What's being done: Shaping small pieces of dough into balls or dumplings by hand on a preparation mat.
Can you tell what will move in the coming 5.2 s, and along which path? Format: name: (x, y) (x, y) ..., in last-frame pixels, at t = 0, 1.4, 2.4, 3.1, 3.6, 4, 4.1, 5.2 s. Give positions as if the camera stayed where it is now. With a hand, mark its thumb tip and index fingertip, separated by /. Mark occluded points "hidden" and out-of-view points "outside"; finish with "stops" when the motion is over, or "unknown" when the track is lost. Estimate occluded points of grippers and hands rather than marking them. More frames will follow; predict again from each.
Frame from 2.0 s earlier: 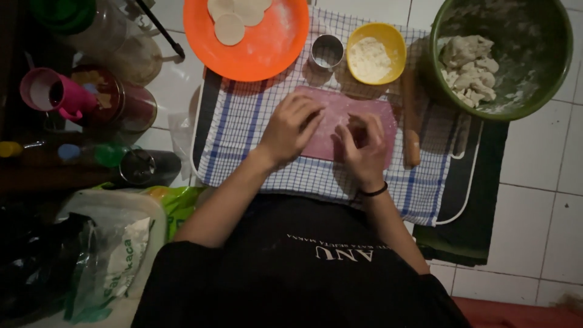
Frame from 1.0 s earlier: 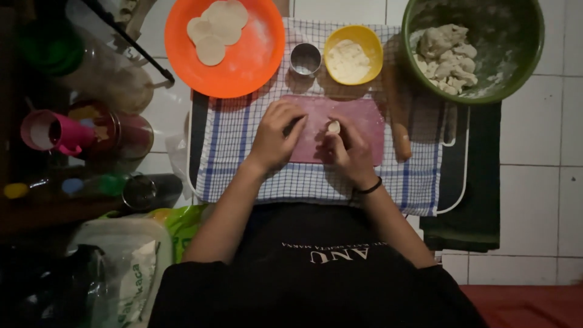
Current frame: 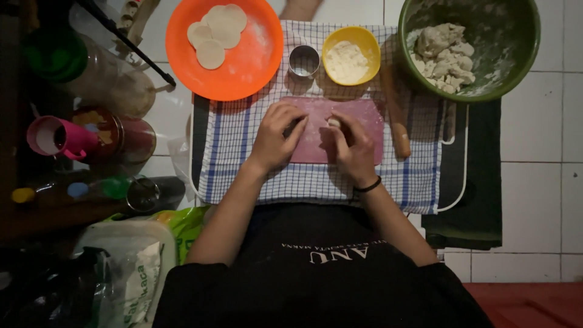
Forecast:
left hand: (307, 121)/(307, 115) (341, 137)/(342, 125) (338, 127)/(340, 118) (336, 133)/(336, 116) (333, 126)/(332, 125) (335, 132)/(337, 119) (335, 132)/(335, 118) (334, 123)/(336, 121)
right hand: (332, 126)/(333, 110) (331, 131)/(331, 123) (331, 131)/(331, 115) (333, 133)/(331, 122) (331, 133)/(332, 123) (336, 128)/(331, 120) (333, 130)/(329, 121) (334, 129)/(335, 115)

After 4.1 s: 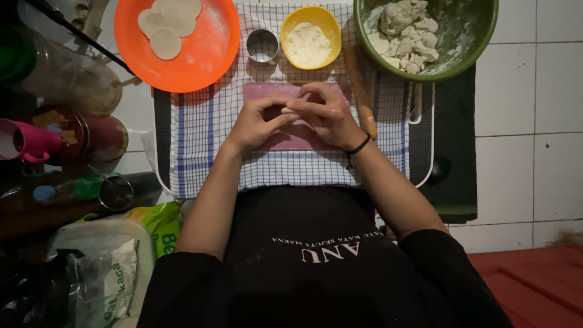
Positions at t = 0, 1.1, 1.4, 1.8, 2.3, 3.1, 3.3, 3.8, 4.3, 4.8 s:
small piece of pale dough: (287, 110) (291, 109) (285, 97) (289, 101) (289, 106) (290, 108) (290, 108) (289, 112) (288, 110) (287, 108)
left hand: (295, 117)/(294, 102) (292, 108)/(294, 105) (281, 92)/(283, 87) (288, 97)/(288, 88) (291, 107)/(290, 97) (290, 102)/(289, 97) (293, 109)/(292, 104) (291, 115)/(290, 106) (292, 110)/(290, 104) (293, 111)/(290, 102)
right hand: (294, 115)/(288, 106) (293, 114)/(293, 100) (305, 108)/(300, 103) (295, 111)/(296, 91) (291, 110)/(290, 99) (293, 107)/(293, 104) (293, 106)/(294, 104) (292, 109)/(296, 107) (289, 116)/(293, 105) (289, 110)/(289, 104)

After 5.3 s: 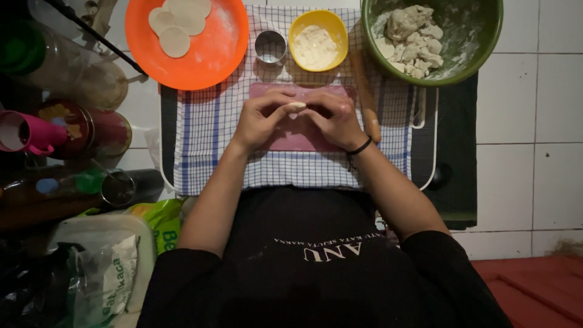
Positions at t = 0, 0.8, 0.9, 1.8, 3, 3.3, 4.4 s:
small piece of pale dough: (296, 106) (292, 105) (292, 106) (294, 103) (293, 94) (299, 95) (295, 101)
left hand: (296, 106)/(296, 104) (301, 109)/(297, 101) (298, 108)/(295, 102) (298, 101)/(295, 99) (301, 100)/(297, 99) (307, 104)/(301, 92) (303, 104)/(301, 100)
right hand: (299, 110)/(300, 102) (298, 109)/(299, 102) (298, 112)/(297, 103) (297, 108)/(300, 89) (294, 107)/(286, 83) (295, 108)/(291, 76) (292, 123)/(287, 89)

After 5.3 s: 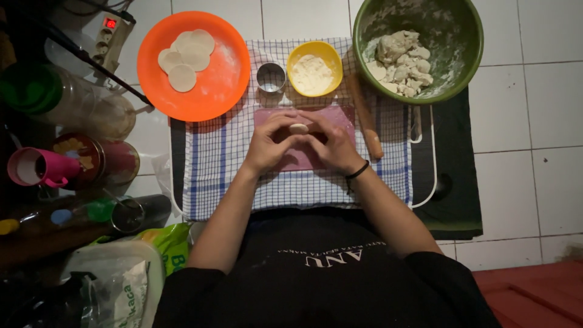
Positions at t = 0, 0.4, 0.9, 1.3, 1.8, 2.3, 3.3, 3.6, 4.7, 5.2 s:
left hand: (306, 138)/(301, 125) (304, 132)/(303, 129) (299, 132)/(297, 113) (301, 131)/(298, 124) (302, 132)/(298, 128) (303, 129)/(298, 123) (306, 135)/(300, 126) stops
right hand: (300, 139)/(294, 112) (299, 138)/(294, 118) (300, 137)/(297, 119) (303, 133)/(301, 116) (300, 138)/(295, 114) (302, 135)/(299, 113) (300, 139)/(296, 114) (297, 142)/(293, 118) (298, 140)/(291, 115) (297, 141)/(295, 130)

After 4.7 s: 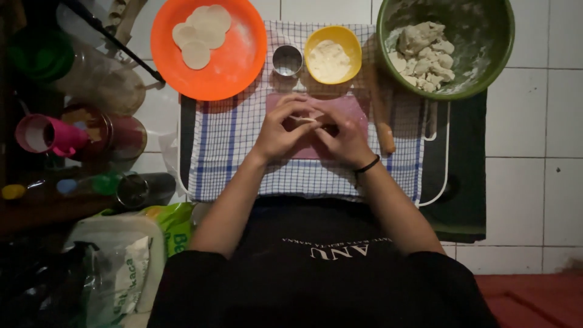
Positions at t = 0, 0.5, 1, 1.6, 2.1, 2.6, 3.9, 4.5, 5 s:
left hand: (321, 125)/(315, 113) (314, 120)/(312, 116) (313, 121)/(309, 116) (315, 122)/(312, 118) (310, 120)/(308, 119) (313, 125)/(309, 121) (310, 119)/(307, 119) (315, 126)/(310, 121) (316, 130)/(311, 118)
right hand: (309, 128)/(304, 101) (308, 130)/(307, 118) (308, 126)/(310, 121) (309, 128)/(307, 121) (307, 128)/(307, 123) (308, 128)/(311, 127) (307, 129)/(308, 121) (310, 128)/(310, 127) (309, 128)/(308, 128)

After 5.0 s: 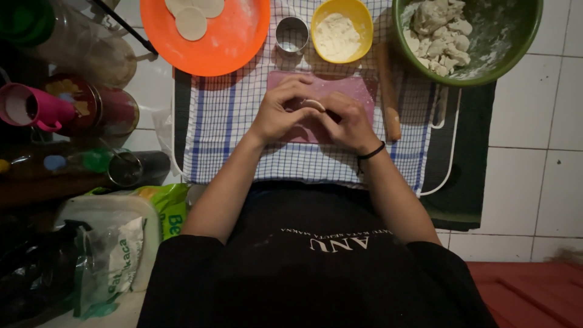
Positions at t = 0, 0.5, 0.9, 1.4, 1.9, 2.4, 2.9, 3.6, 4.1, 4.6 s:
left hand: (321, 113)/(317, 100) (319, 106)/(315, 98) (322, 113)/(319, 101) (319, 108)/(316, 101) (313, 96)/(310, 90) (289, 88)/(284, 87) (259, 76)/(256, 68) (251, 66)/(242, 53) (261, 56)/(244, 37) (267, 46)/(250, 28)

